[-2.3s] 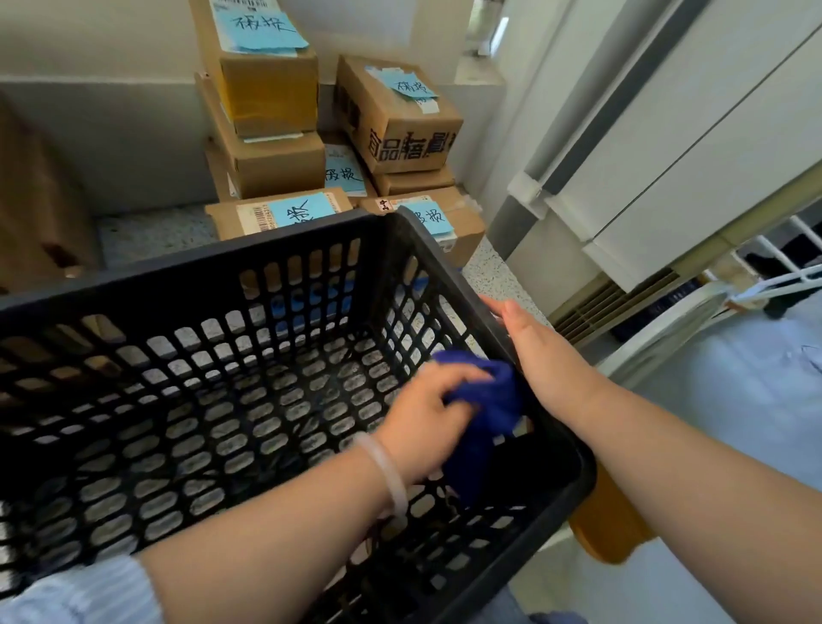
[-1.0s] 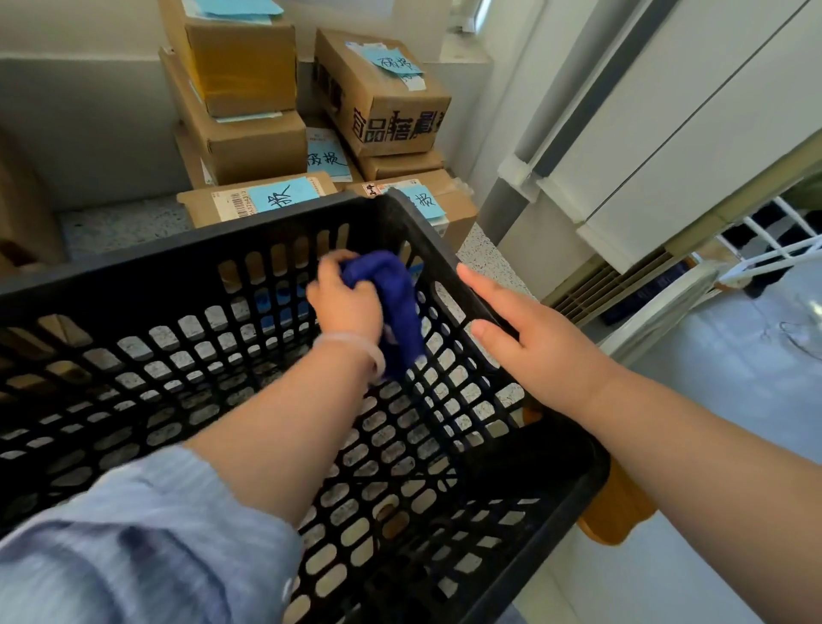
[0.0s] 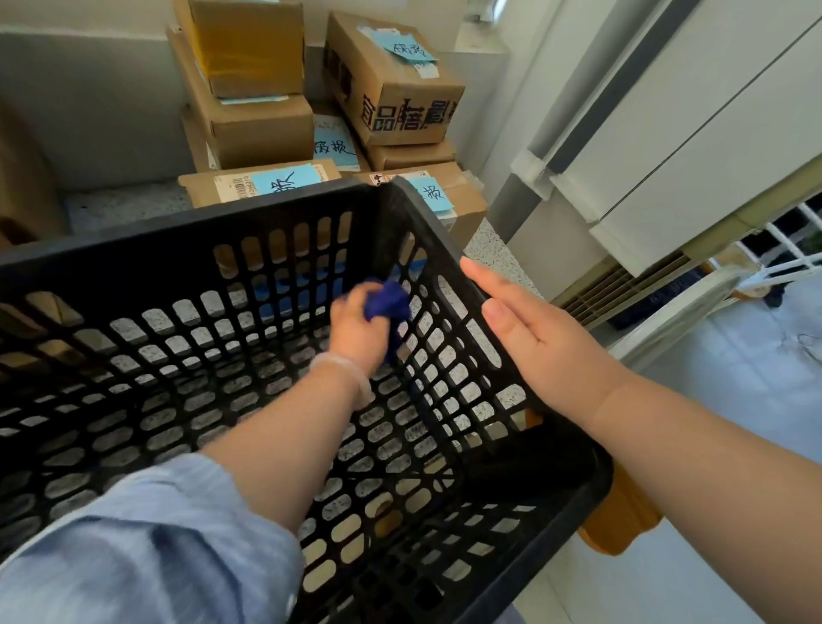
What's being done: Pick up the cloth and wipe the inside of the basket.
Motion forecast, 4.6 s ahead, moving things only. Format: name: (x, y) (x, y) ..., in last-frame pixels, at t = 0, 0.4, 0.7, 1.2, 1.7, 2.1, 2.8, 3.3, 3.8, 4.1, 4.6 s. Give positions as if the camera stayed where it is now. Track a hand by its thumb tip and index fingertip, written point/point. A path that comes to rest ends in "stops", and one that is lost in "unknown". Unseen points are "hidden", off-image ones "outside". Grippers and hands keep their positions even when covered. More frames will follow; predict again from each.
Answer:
blue cloth: (388, 309) (410, 398) (444, 468) (441, 511) (295, 511) outside outside outside outside outside outside
black plastic basket: (263, 412) (254, 428) (234, 438) (211, 472) (231, 502) (202, 495) (121, 549) (123, 526) (183, 482) (183, 483) (213, 463)
left hand: (376, 307)/(379, 280) (426, 453)/(443, 437) (437, 501)/(459, 481) (427, 520)/(454, 496) (263, 471)/(225, 407) unknown
right hand: (484, 303)/(461, 257) (486, 300)/(461, 256) (482, 301)/(460, 257) (467, 328)/(451, 264) (228, 458)/(215, 448) outside outside outside outside outside outside

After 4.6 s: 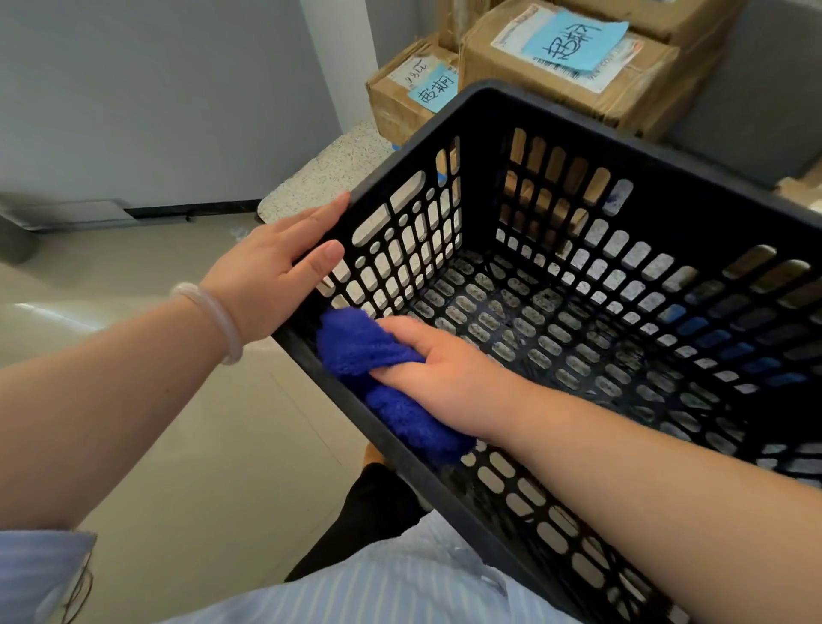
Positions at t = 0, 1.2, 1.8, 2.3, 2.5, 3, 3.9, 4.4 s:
blue cloth: (383, 380) (446, 429) (485, 477) (538, 523) (602, 587) (568, 552) (424, 408) (483, 106)
black plastic basket: (572, 354) (572, 361) (585, 384) (566, 388) (565, 390) (558, 384) (571, 370) (531, 289)
left hand: (336, 243)/(349, 191) (336, 237)/(347, 187) (341, 240)/(354, 193) (339, 237)/(356, 193) (342, 237)/(363, 199) (339, 233)/(353, 193) (349, 255)/(347, 180) (357, 239)/(359, 134)
right hand: (370, 360)/(352, 341) (466, 445)/(442, 401) (512, 488)/(469, 461) (544, 505)/(494, 487) (631, 595)/(560, 545) (588, 570)/(556, 513) (448, 405)/(394, 378) (459, 142)/(473, 74)

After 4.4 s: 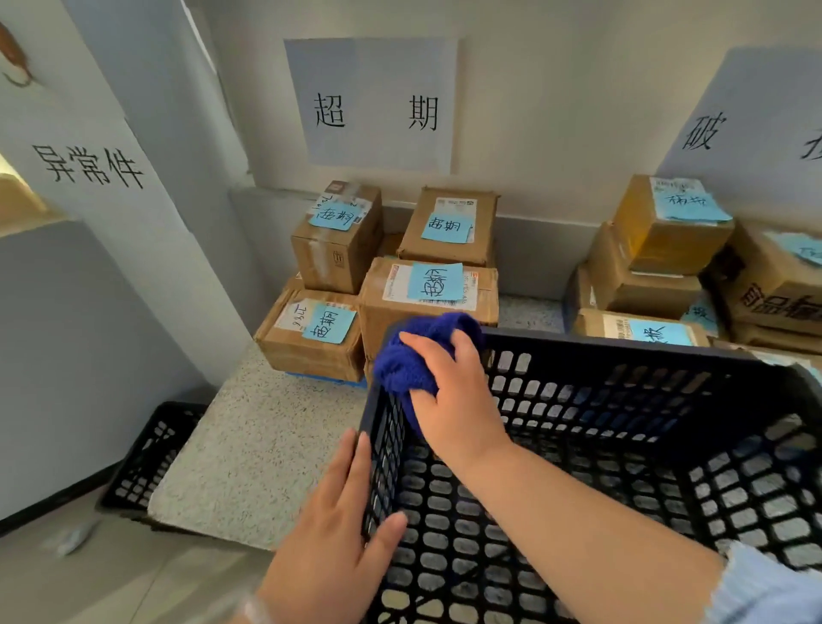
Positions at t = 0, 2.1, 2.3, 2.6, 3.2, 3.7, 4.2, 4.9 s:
blue cloth: (421, 354) outside (770, 618) (755, 517) outside (347, 560) (412, 564) (406, 433)
black plastic basket: (565, 489) hidden (491, 517) (513, 536) (548, 581) outside outside (581, 608)
right hand: (415, 384)/(403, 335) outside outside outside outside outside outside outside

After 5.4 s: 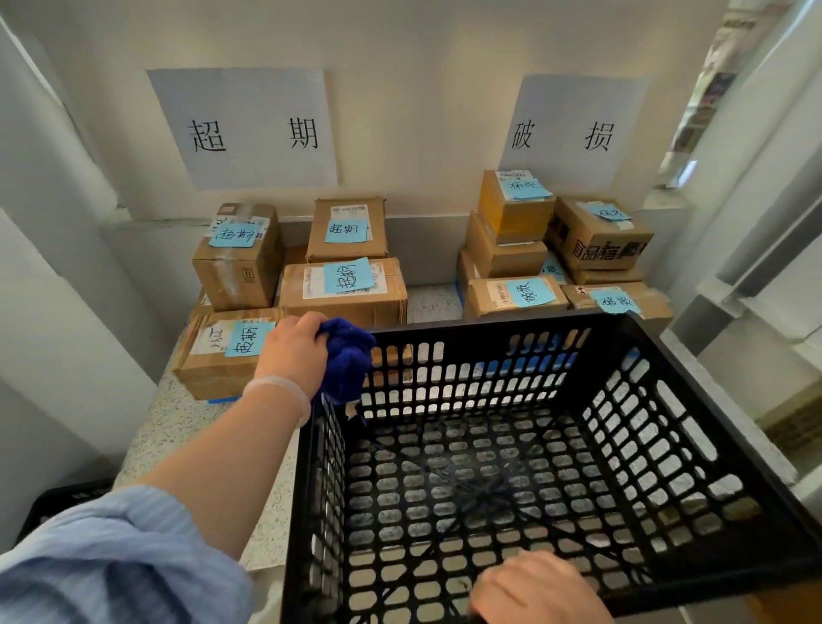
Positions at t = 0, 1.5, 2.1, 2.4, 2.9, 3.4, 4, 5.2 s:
blue cloth: (344, 360) (736, 428) (736, 428) (736, 428) hidden hidden hidden hidden
black plastic basket: (514, 476) (572, 447) (562, 485) (526, 523) outside outside outside outside
left hand: (320, 328)/(328, 323) (659, 377)/(636, 320) (353, 473)/(315, 405) (313, 504)/(278, 446) outside outside outside outside
right hand: outside (746, 398)/(732, 369) (687, 425)/(670, 388) (687, 452)/(665, 403) (405, 580)/(390, 505) (84, 591)/(83, 523) outside (131, 465)/(157, 467)

